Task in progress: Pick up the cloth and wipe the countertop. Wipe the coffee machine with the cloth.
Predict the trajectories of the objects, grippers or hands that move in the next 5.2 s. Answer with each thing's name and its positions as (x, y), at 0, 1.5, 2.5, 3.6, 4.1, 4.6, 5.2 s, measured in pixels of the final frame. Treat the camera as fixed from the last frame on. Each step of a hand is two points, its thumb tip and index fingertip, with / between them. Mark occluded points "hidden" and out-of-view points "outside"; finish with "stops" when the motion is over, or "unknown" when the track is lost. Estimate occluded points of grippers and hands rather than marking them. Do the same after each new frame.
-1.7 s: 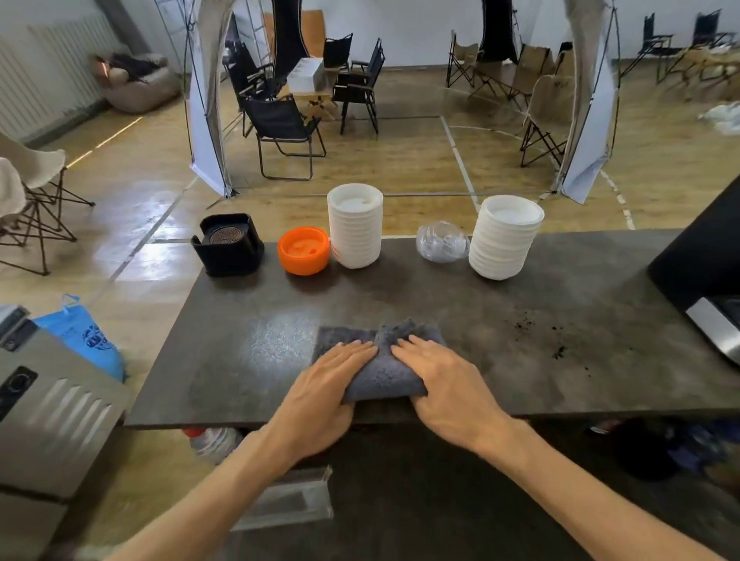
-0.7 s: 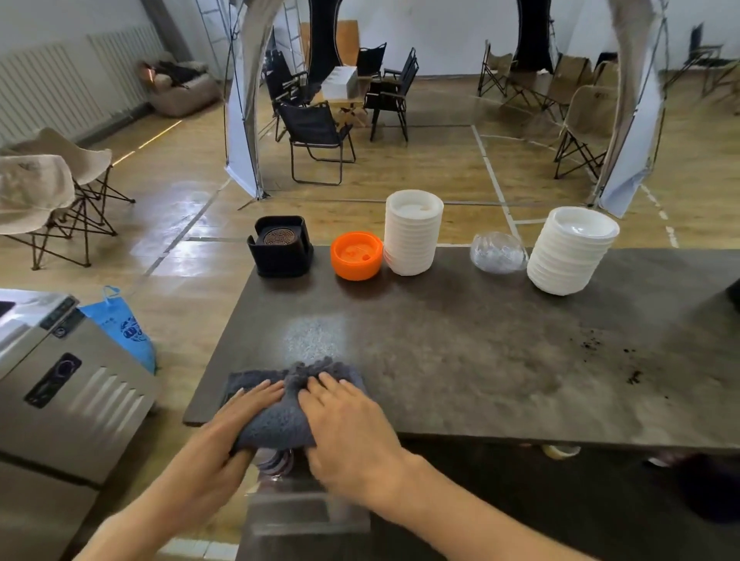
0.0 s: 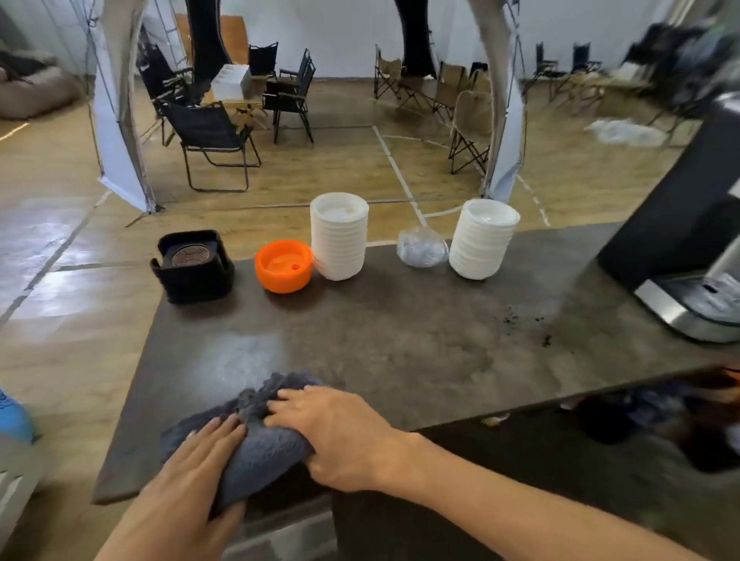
gray cloth: (252, 437) (606, 348) (590, 358) outside outside outside outside
left hand: (245, 494)/(251, 430) (637, 381)/(594, 335) (606, 386)/(586, 333) outside outside/(736, 291) outside outside
right hand: (309, 449)/(273, 411) (644, 366)/(600, 328) (602, 376)/(583, 331) outside outside/(734, 286) outside outside

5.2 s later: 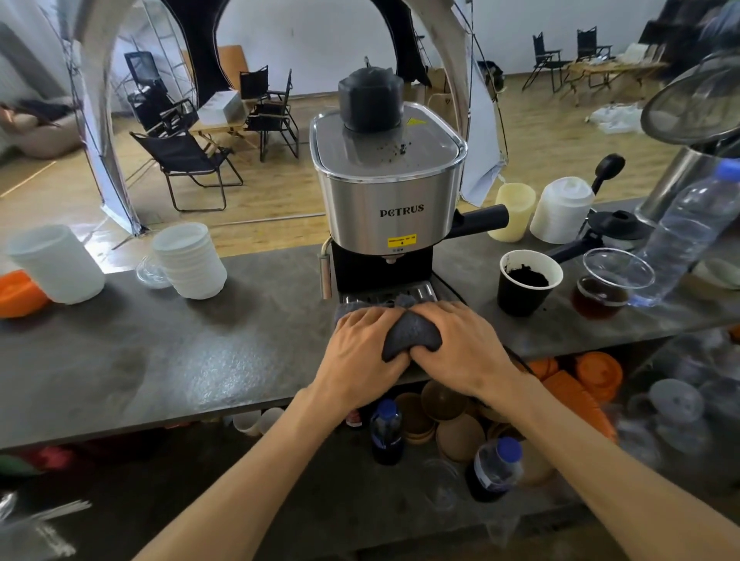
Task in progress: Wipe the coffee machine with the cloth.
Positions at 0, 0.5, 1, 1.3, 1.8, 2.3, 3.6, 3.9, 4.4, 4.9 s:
gray cloth: (407, 329) (415, 365) (506, 329) (499, 348) (450, 390) (394, 422) (406, 344) (405, 351) (438, 315) (406, 360)
silver and black coffee machine: (387, 217) (387, 217) (387, 217) (387, 217) (387, 217) (387, 217) (370, 200) stops
left hand: (407, 350)/(405, 311) (413, 395)/(410, 345) (498, 352)/(489, 298) (502, 363)/(486, 319) (449, 415)/(442, 371) (388, 444)/(390, 400) (392, 316)/(356, 274) (391, 318)/(357, 275) (382, 318)/(356, 275) (381, 318)/(356, 279)
right hand: (412, 347)/(410, 313) (430, 391)/(419, 337) (508, 354)/(508, 298) (508, 368)/(496, 317) (459, 409)/(443, 358) (396, 434)/(384, 384) (428, 341)/(413, 307) (424, 353)/(420, 305) (459, 340)/(472, 288) (422, 389)/(424, 359)

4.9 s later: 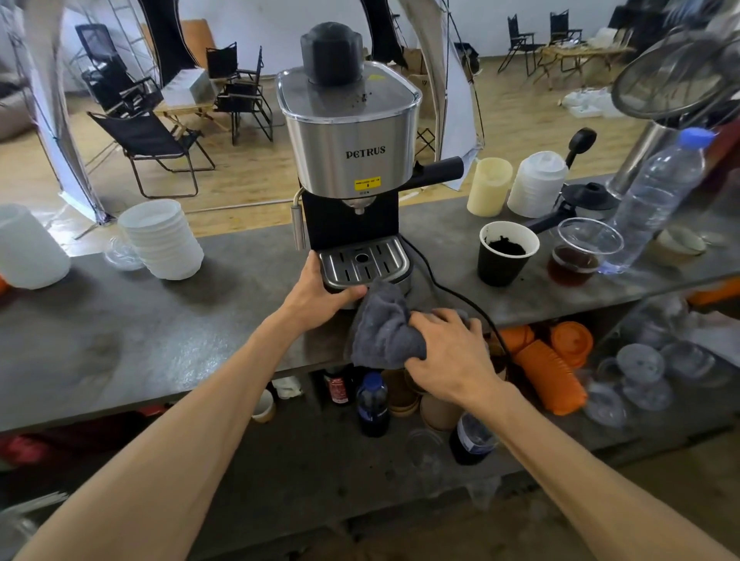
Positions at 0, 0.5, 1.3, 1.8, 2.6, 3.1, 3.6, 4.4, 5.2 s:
gray cloth: (391, 330) (421, 333) (406, 310) (349, 385) (556, 342) (488, 293) (491, 312) outside (306, 81)
black paper cup of coffee grounds: (505, 253) (505, 253) (505, 253) (505, 253) (505, 253) (466, 224) (472, 227) stops
left hand: (366, 291)/(339, 254) (423, 279)/(339, 238) (383, 290)/(328, 242) (386, 285)/(334, 249) (520, 281)/(476, 236) (482, 247)/(450, 216) (488, 248)/(456, 221) (347, 120)/(287, 76) (357, 147)/(317, 107)
right hand: (407, 356)/(408, 329) (444, 346)/(432, 305) (419, 298)/(411, 289) (357, 388)/(348, 345) (604, 362)/(581, 292) (521, 286)/(507, 247) (520, 315)/(505, 286) outside (325, 109)/(330, 94)

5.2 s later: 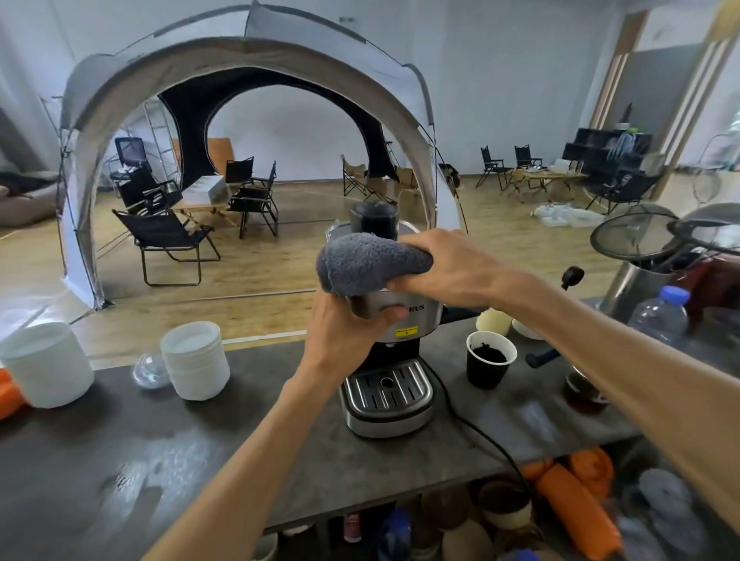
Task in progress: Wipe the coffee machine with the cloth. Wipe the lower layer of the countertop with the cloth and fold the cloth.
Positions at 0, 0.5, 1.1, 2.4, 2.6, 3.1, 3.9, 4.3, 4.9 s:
gray cloth: (370, 263) (392, 222) (411, 280) (460, 309) (457, 237) (418, 427) (417, 500) (398, 486) outside
left hand: (405, 307)/(370, 272) (406, 313)/(342, 245) (404, 314)/(356, 251) (404, 315)/(351, 247) (398, 319)/(338, 253) (386, 422)/(389, 384) (397, 533)/(406, 490) (389, 519)/(390, 473) outside
right hand: (386, 285)/(388, 270) (392, 228)/(362, 181) (453, 295)/(413, 268) (476, 304)/(428, 280) (464, 254)/(443, 215) (445, 454)/(433, 400) (428, 527)/(411, 484) (406, 521)/(398, 467) outside

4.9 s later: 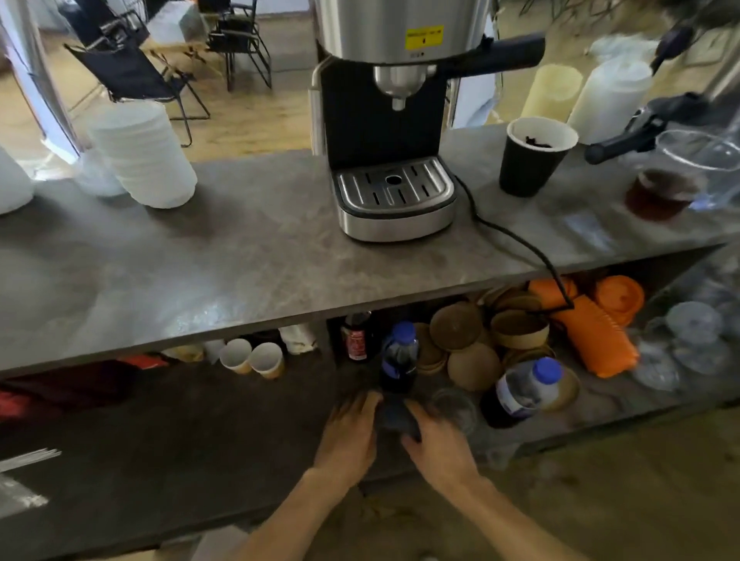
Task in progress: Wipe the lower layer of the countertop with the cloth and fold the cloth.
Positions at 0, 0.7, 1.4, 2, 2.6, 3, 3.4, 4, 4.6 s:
gray cloth: (395, 419) (381, 452) (342, 449) (154, 521) (278, 551) (129, 544) (164, 471) (165, 480) (118, 433)
left hand: (375, 423)/(379, 389) (358, 515)/(366, 458) (331, 489)/(341, 449) outside/(142, 529) (248, 558)/(269, 527) (90, 551)/(106, 523) (127, 501)/(122, 462) (121, 502)/(120, 501) (73, 429)/(81, 420)
right hand: (402, 431)/(404, 393) (394, 506)/(385, 465) (353, 487)/(350, 441) (178, 554)/(161, 506) outside/(277, 527) (156, 529)/(157, 503) (196, 480)/(201, 446) (202, 473)/(227, 471) (146, 405)/(176, 389)

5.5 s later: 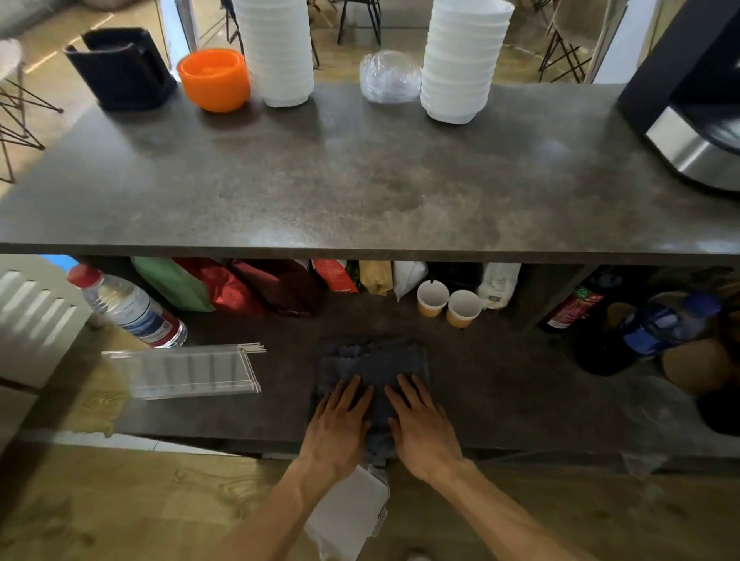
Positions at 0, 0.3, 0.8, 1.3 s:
gray cloth: (375, 387) (374, 401) (375, 358) (380, 367)
left hand: (368, 420)/(371, 384) (351, 373)/(342, 329) (334, 392)/(341, 368) (353, 363)/(340, 325)
right hand: (390, 412)/(388, 384) (397, 374)/(399, 327) (407, 376)/(403, 354) (413, 369)/(416, 332)

